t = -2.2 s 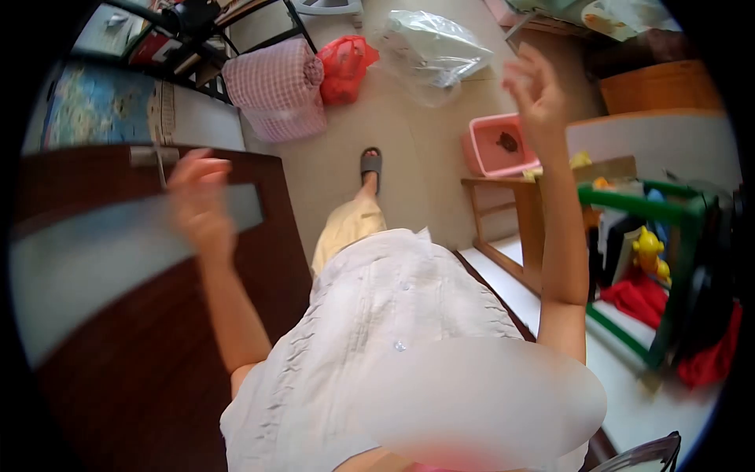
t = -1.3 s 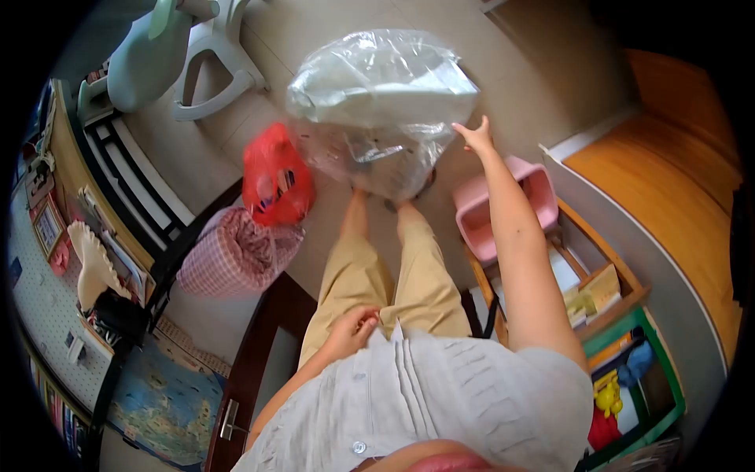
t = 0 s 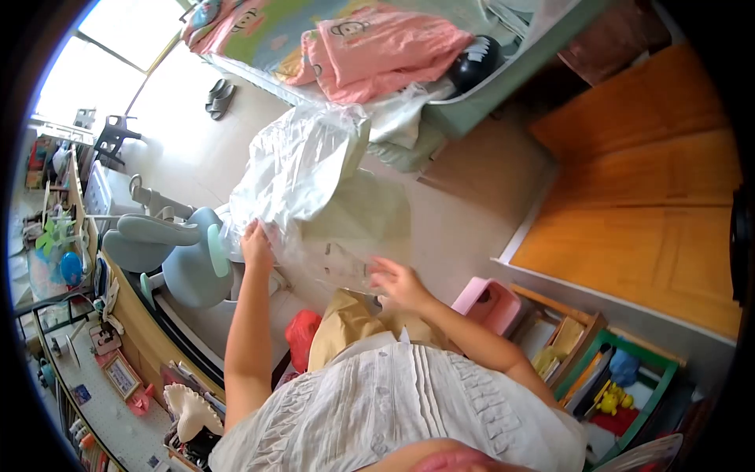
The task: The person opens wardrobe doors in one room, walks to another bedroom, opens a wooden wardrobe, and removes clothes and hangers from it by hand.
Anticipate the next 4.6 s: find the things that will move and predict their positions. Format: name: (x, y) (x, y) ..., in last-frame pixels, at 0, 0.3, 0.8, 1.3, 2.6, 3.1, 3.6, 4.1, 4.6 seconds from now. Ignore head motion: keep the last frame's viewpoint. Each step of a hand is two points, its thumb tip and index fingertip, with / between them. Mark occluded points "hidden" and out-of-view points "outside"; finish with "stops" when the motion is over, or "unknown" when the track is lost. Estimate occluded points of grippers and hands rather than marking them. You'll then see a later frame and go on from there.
large clear plastic bag: (313, 189) (263, 150) (272, 168) (272, 168) hidden hidden hidden hidden hidden
wooden wardrobe door: (613, 104) (613, 104) (613, 104) (613, 104) (658, 107) (673, 130) (681, 142) (681, 132) (691, 121)
left hand: (263, 222)/(264, 217) (225, 167)/(225, 170) (334, 165)/(337, 173) (501, 183)/(497, 190) (657, 81)/(655, 69) (667, 91)/(659, 80) (671, 101)/(663, 87) (664, 84)/(660, 80) (665, 88)/(664, 87)
right hand: (377, 275)/(373, 258) (444, 223)/(437, 222) (495, 180)/(486, 178) (632, 195)/(626, 188) (668, 188)/(675, 206) (667, 185)/(672, 204) (650, 207)/(641, 211) (657, 164)/(652, 166) (648, 133)/(645, 135)

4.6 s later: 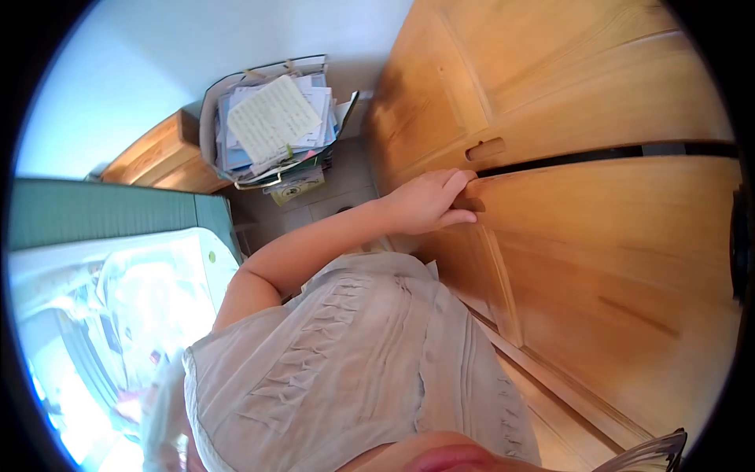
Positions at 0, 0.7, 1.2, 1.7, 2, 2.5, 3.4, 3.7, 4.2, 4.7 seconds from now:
wooden wardrobe door: (590, 283) (563, 302) (515, 285) (468, 455) (467, 471) (452, 454) outside outside outside outside
wooden wardrobe door: (519, 77) (519, 77) (519, 77) (519, 77) (521, 47) outside (384, 43) (366, 38) outside outside
left hand: (474, 221)/(469, 182) (446, 210)/(460, 193) (362, 260)/(381, 257) (452, 242)/(463, 248) (446, 186)/(459, 182) (309, 177)/(319, 171) (315, 173)/(319, 169) (312, 173)/(315, 168) (315, 176)/(320, 170) (342, 182)/(349, 175)
right hand: (468, 319)/(466, 310) (440, 258)/(453, 230) (359, 280)/(387, 282) (364, 417)/(367, 415) (371, 430)/(376, 428) (374, 424)/(380, 422) (376, 429)/(381, 427) (375, 429)/(380, 426) (379, 432)/(383, 428) (354, 402)/(351, 399)

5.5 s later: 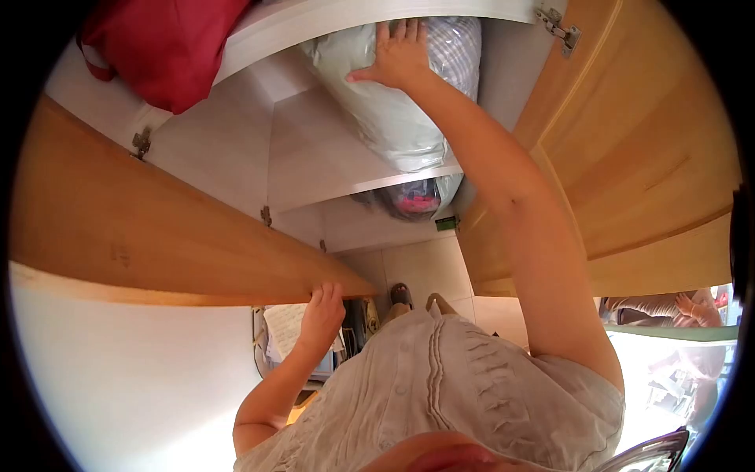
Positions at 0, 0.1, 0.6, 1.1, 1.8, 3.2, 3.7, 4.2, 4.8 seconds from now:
wooden wardrobe door: (153, 230) (154, 234) (157, 231) (156, 225) (91, 211) (103, 215) (97, 238) (154, 217) (228, 198)
vacuum storage bag of bedding: (401, 92) (397, 90) (385, 88) (373, 122) (393, 105) (418, 159) stops
red fabric tote bag: (163, 47) (163, 47) (163, 47) (163, 47) (163, 47) (180, 38) (188, 44) (156, 105) (156, 105)
right hand: (354, 68)/(391, 11) (353, 62)/(388, 9) (358, 122)/(372, 94) (386, 203)/(386, 193) (357, 71)/(384, 48) (141, 36)/outside (160, 21)/(160, 7) unknown

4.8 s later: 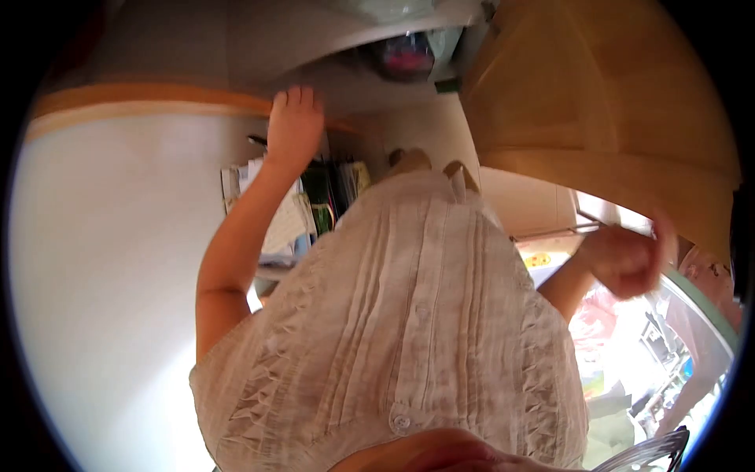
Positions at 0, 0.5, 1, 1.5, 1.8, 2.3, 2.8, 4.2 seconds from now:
wooden wardrobe door: (596, 118) (644, 105) (665, 107) hidden outside outside outside hidden
wooden wardrobe door: (171, 94) (146, 87) (133, 42) (165, 35) (140, 85) (140, 85) (140, 85) hidden
wooden wardrobe door: hidden hidden hidden outside outside outside outside (667, 81)
wooden wardrobe door: hidden hidden hidden (705, 160) (705, 160) (705, 160) hidden (699, 133)
left hand: (314, 115)/(312, 108) (314, 118)/(312, 110) (321, 52)/(319, 49) (385, 82)/(383, 63) (380, 136)/(378, 138) (342, 59)/(337, 85) (333, 39)/(328, 51) (635, 133)/(631, 122)
right hand: (653, 233)/(668, 221) (668, 178)/(664, 164) (662, 185)/(660, 173) (534, 186)/(603, 149) (422, 165)/(427, 70) (659, 36)/(663, 40) (659, 28)/(662, 41) (722, 169)/(714, 167)

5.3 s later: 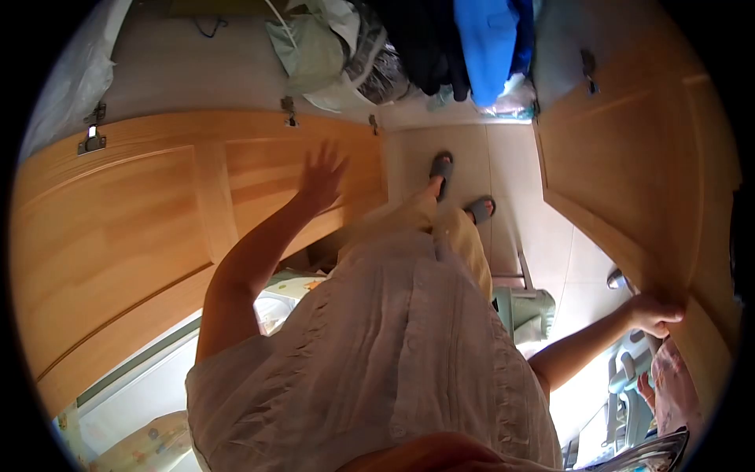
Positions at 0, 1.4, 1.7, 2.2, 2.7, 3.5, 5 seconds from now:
wooden wardrobe door: (637, 189) (654, 221) (654, 231) (650, 255) (591, 188) outside hidden
bright blue jacket: (487, 47) (438, 6) (444, 14) (441, 53) (383, 62) hidden hidden
left hand: (338, 191)/(346, 158) (428, 58)/(438, 20) (430, 57)/(441, 28) (420, 53)/(437, 42) (396, 175)/(403, 155) (395, 196)/(392, 182) unknown
right hand: (681, 315)/(684, 298) (676, 315)/(676, 302) (673, 315)/(675, 304) (645, 315)/(649, 297) (469, 173)/(502, 183) (565, 113)/(542, 96) (686, 254)/(682, 261)

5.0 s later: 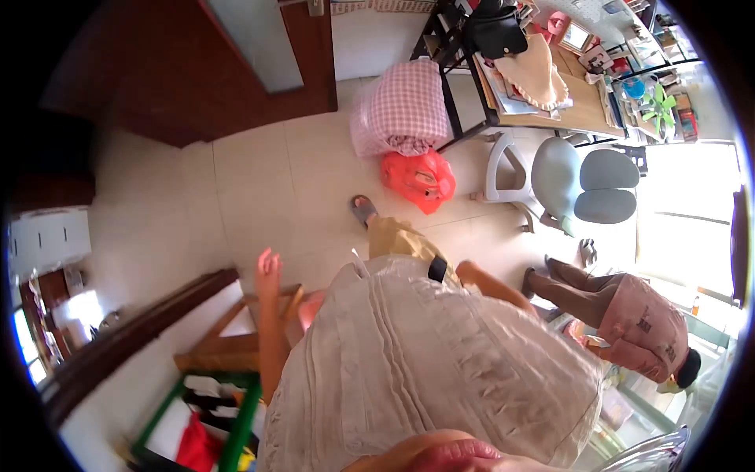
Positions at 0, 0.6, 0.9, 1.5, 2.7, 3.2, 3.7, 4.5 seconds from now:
left hand: (280, 263)/(277, 254) (193, 268)/(196, 270) (123, 243)/(125, 246) (143, 275)/(150, 274) (175, 455)/(178, 454) outside outside outside
right hand: (452, 278)/(460, 278) (133, 177)/(137, 178) (88, 192)/(93, 193) (69, 299)/(71, 299) (152, 468)/(152, 466) outside outside outside

